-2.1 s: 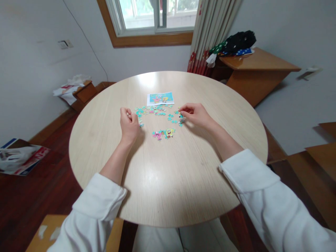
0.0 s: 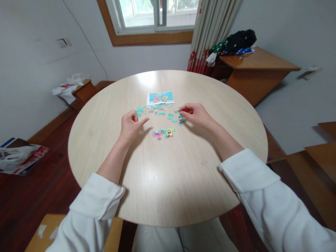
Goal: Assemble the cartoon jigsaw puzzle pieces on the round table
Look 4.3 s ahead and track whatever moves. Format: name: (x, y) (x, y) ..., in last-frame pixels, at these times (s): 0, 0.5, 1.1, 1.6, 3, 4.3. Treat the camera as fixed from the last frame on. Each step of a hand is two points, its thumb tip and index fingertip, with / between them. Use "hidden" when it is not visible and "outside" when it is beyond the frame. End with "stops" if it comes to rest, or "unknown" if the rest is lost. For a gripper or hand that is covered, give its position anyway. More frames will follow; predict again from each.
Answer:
left hand: (147, 119)/(134, 123) (148, 118)/(134, 124) (148, 121)/(141, 123) (151, 125)/(148, 126) (148, 127)/(146, 127) (145, 123)/(141, 124)
right hand: (177, 114)/(178, 114) (177, 114)/(177, 115) (177, 116)/(176, 116) (176, 116)/(175, 117) (174, 120)/(174, 119) (176, 122)/(174, 122)

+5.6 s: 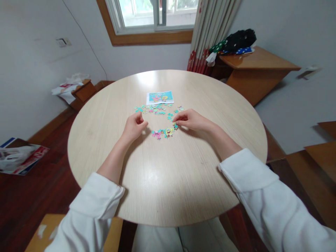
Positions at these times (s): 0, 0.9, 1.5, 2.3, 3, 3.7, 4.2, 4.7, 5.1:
teal and yellow jigsaw piece: (175, 127) (177, 125) (175, 128) (175, 129) (175, 130) (174, 131) (174, 129) (175, 134) (171, 139)
assembled pink and yellow puzzle section: (163, 133) (163, 133) (163, 133) (163, 133) (163, 133) (163, 133) (164, 133) (164, 139) (162, 142)
left hand: (144, 123)/(140, 124) (146, 121)/(141, 123) (147, 121)/(145, 122) (147, 121)/(146, 123) (145, 123)/(142, 123) (147, 125)/(143, 125) (159, 133)/(166, 132) (162, 140)/(166, 141) (159, 143)/(163, 143)
right hand: (175, 125)/(173, 124) (174, 123)/(173, 124) (173, 125)/(174, 125) (174, 127)/(174, 128) (174, 129)/(174, 129) (172, 130)/(173, 131) (172, 127)/(172, 127) (173, 133)/(171, 132) (171, 139)/(169, 139)

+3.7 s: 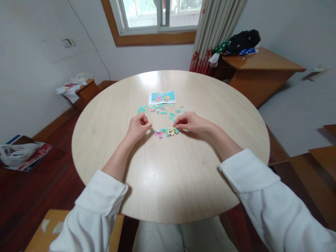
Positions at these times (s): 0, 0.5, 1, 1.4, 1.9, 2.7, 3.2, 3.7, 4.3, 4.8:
teal and yellow jigsaw piece: (176, 130) (176, 129) (176, 133) (173, 137) stops
assembled pink and yellow puzzle section: (165, 132) (165, 132) (166, 138) (164, 141) stops
left hand: (149, 125)/(146, 124) (161, 132)/(168, 131) (163, 140)/(168, 140) (160, 142)/(164, 143) (160, 138)/(168, 139) stops
right hand: (174, 130)/(175, 131) (174, 126)/(173, 127) (175, 133)/(173, 132) (173, 138)/(171, 139) (172, 139)/(171, 140) (172, 141)/(172, 141) (172, 140)/(171, 142) stops

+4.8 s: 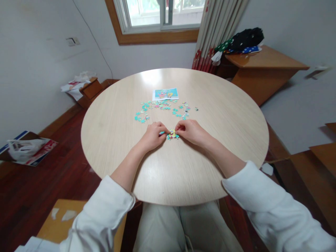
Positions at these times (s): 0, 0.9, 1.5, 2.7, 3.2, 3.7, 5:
left hand: (164, 134)/(170, 135) (164, 135)/(170, 135) (162, 128)/(164, 127) (131, 115)/(131, 115) (128, 115)/(128, 114) (132, 116)/(129, 116) (133, 118)/(131, 120)
right hand: (176, 132)/(175, 134) (178, 131)/(176, 134) (190, 116)/(187, 115) (180, 121)/(177, 121) (176, 119)/(176, 119) stops

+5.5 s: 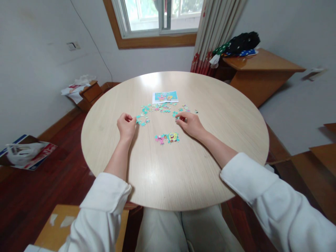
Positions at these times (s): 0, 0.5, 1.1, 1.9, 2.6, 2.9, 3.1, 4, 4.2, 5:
teal and white jigsaw piece: (176, 120) (178, 121) (177, 121) (179, 123) (178, 126) (172, 137) (171, 133) (179, 128) stops
left hand: (134, 119)/(131, 120) (134, 119)/(132, 119) (134, 119)/(133, 119) (138, 117)/(138, 119) (139, 118)/(138, 119) (140, 119)/(138, 119) (147, 120)/(145, 122) (160, 131)/(154, 131) (158, 129)/(154, 130) (151, 123)/(149, 126)
right hand: (177, 121)/(174, 119) (178, 119)/(177, 120) (177, 123)/(176, 125) (174, 114)/(179, 115) (175, 124)/(177, 124) (172, 138)/(172, 137) (170, 133)/(171, 132) (174, 126)/(176, 125) (174, 127)/(177, 126) (177, 127)/(177, 128)

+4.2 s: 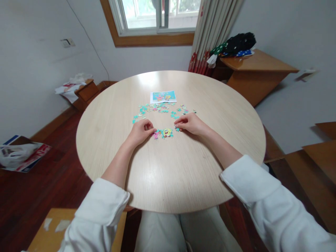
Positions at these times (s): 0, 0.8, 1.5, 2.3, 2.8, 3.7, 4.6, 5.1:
left hand: (156, 130)/(152, 131) (149, 123)/(146, 127) (148, 123)/(146, 127) (149, 124)/(146, 127) (155, 131)/(151, 131) (155, 130)/(151, 131) (138, 116)/(136, 122) (137, 119)/(139, 118)
right hand: (172, 128)/(175, 126) (175, 128)/(175, 128) (176, 133)/(174, 128) (174, 129)/(177, 126) (174, 126)/(175, 124) (179, 121)/(175, 120) (179, 123)/(177, 122) (180, 123)/(177, 123)

